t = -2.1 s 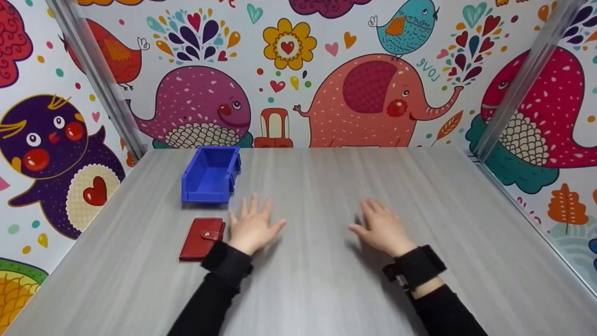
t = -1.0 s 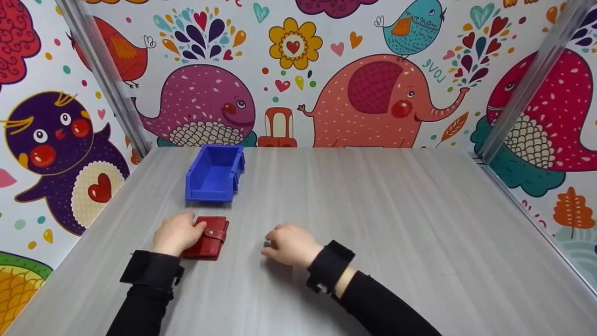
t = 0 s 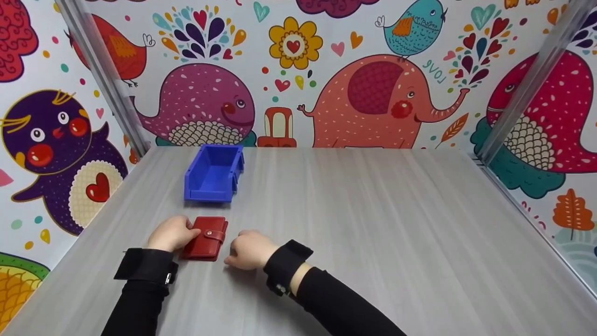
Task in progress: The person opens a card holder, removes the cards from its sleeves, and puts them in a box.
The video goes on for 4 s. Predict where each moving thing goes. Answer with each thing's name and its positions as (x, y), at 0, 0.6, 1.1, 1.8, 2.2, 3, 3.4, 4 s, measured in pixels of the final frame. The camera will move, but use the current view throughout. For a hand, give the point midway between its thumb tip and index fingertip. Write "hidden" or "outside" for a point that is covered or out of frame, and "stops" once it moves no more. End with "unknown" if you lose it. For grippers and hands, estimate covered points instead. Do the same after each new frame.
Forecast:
red leather card holder: (205, 238) (206, 238) (206, 238) (210, 235) (220, 233) (260, 230) (282, 228) (315, 228)
right hand: (231, 264) (228, 264) (227, 263) (230, 263) (241, 257) (277, 240) (297, 236) (327, 235)

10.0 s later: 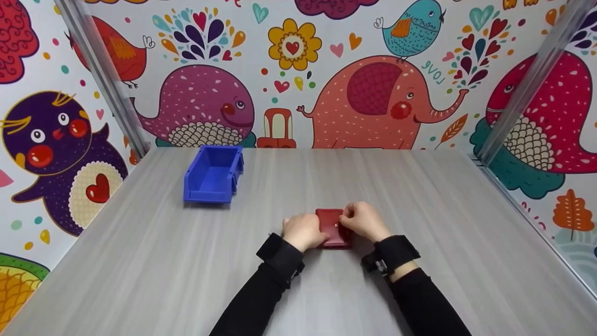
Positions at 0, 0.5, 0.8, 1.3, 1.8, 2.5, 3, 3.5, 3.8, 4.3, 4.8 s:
red leather card holder: (332, 229) (333, 229) (333, 229) (333, 229) (333, 230) (335, 229) (340, 227) (334, 215) stops
left hand: (323, 238) (323, 239) (323, 239) (323, 239) (323, 239) (325, 232) (337, 234) (342, 240) stops
right hand: (343, 224) (353, 220) (357, 220) (364, 224) (366, 228) (367, 232) stops

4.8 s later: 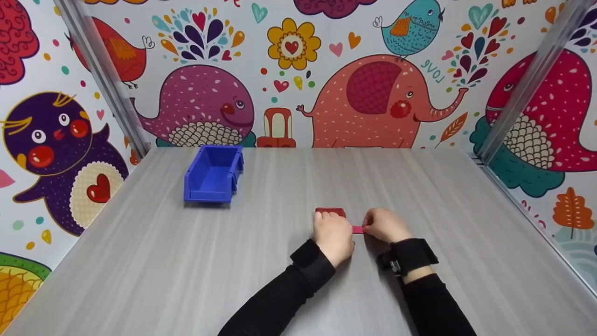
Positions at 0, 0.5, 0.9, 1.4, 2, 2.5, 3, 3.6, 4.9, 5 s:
red leather card holder: (331, 211) (331, 212) (331, 212) (332, 210) (334, 227) (328, 228) (323, 228) (319, 228) stops
left hand: (345, 239) (345, 239) (345, 239) (343, 234) (331, 230) (314, 230) (301, 231) (288, 237) (284, 243) (283, 244)

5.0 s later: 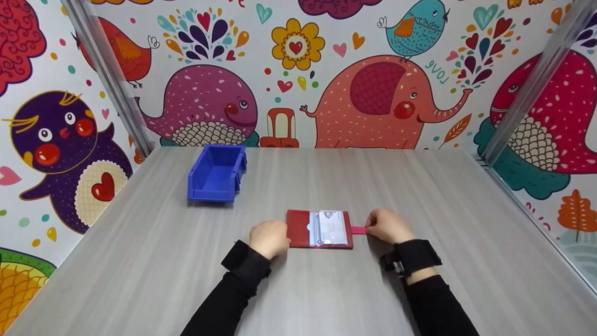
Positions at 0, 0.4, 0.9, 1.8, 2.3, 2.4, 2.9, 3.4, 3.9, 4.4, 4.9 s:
left hand: (286, 244) (286, 244) (286, 244) (286, 244) (286, 244) (286, 244) (285, 243) (287, 239) (297, 230) (309, 229) (312, 233)
right hand: (369, 233) (369, 233) (361, 224) (345, 228) stops

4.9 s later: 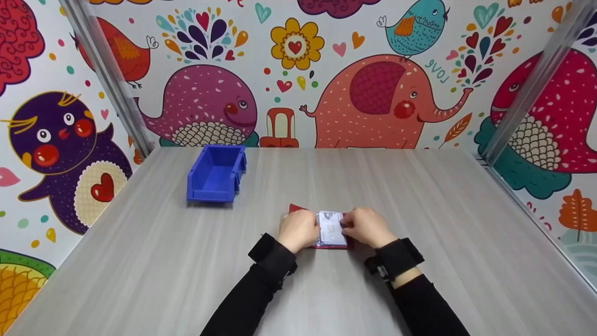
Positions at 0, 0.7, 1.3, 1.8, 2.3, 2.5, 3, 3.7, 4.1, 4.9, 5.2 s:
white printed card: (331, 228) (331, 228) (331, 228) (331, 227) (331, 226) (331, 226) (329, 226) (321, 225) (318, 224) (310, 224) (305, 221)
left hand: (312, 234) (312, 236) (316, 236) (320, 234) (320, 233) (320, 233) (318, 235) (306, 236) (299, 233) (292, 232) (286, 229)

